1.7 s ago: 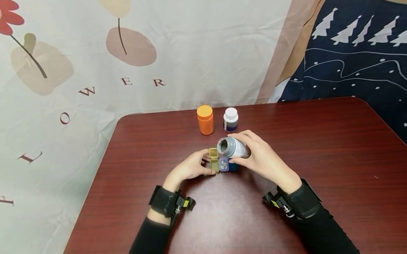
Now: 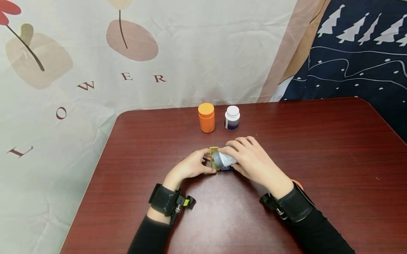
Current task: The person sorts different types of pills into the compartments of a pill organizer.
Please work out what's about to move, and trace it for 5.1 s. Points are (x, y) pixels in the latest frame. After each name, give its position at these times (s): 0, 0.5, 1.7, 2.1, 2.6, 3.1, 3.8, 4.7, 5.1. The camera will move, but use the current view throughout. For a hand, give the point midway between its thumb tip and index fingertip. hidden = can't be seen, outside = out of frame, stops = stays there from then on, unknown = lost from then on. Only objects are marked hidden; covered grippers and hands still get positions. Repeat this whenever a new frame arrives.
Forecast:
gray pill bottle with white label: (228, 158) (226, 158) (226, 157) (229, 158) (231, 158) (226, 174) (227, 190) stops
left hand: (216, 165) (216, 163) (216, 165) (216, 165) (216, 165) (215, 164) (216, 165) (214, 163) (201, 162)
right hand: (228, 159) (226, 158) (228, 157) (229, 157) (229, 156) (226, 175) (225, 190) (225, 190) (237, 185)

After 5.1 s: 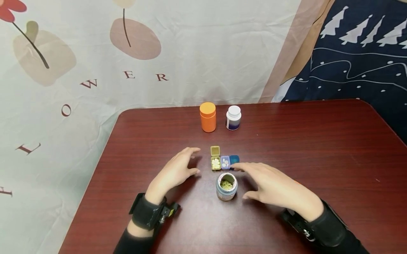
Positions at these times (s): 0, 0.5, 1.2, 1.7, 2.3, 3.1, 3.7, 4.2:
gray bottle cap with orange inner rim: (294, 188) (292, 189) (294, 191) (279, 179) (231, 167) (229, 179) stops
left hand: (202, 161) (224, 183) (233, 188) (235, 189) (234, 188) (236, 185) (233, 188) (234, 189)
right hand: (237, 184) (279, 188) (291, 197) (274, 182) (237, 174) (228, 183) (227, 186) (237, 175)

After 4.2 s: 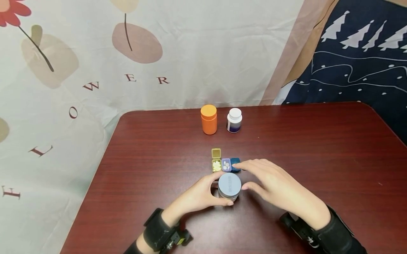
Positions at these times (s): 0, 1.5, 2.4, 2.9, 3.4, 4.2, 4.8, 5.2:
right hand: (237, 178) (235, 183) (217, 189) (235, 182) (228, 189) (224, 185) (236, 179) (231, 186)

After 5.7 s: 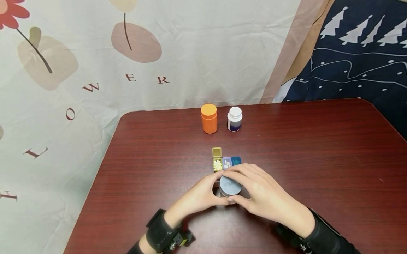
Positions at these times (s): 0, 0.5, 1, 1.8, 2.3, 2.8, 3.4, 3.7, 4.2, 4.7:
gray pill bottle with white label: (230, 192) (229, 192) (227, 191) (167, 146) (141, 130) stops
gray bottle cap with orange inner rim: (231, 184) (230, 184) (227, 184) (160, 138) (134, 121) stops
left hand: (235, 188) (235, 188) (233, 186) (167, 140) (139, 124) (134, 123) (145, 139) (186, 150) (216, 162) (217, 163)
right hand: (226, 187) (225, 186) (225, 186) (230, 191) (232, 195) (233, 194) (237, 187) (242, 182) stops

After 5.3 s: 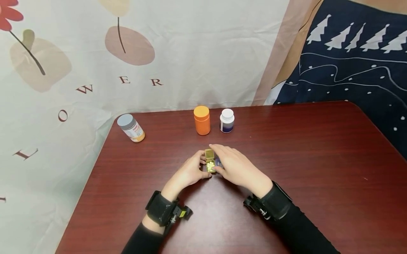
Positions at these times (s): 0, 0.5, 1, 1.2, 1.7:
right hand: (214, 158) (210, 175) stops

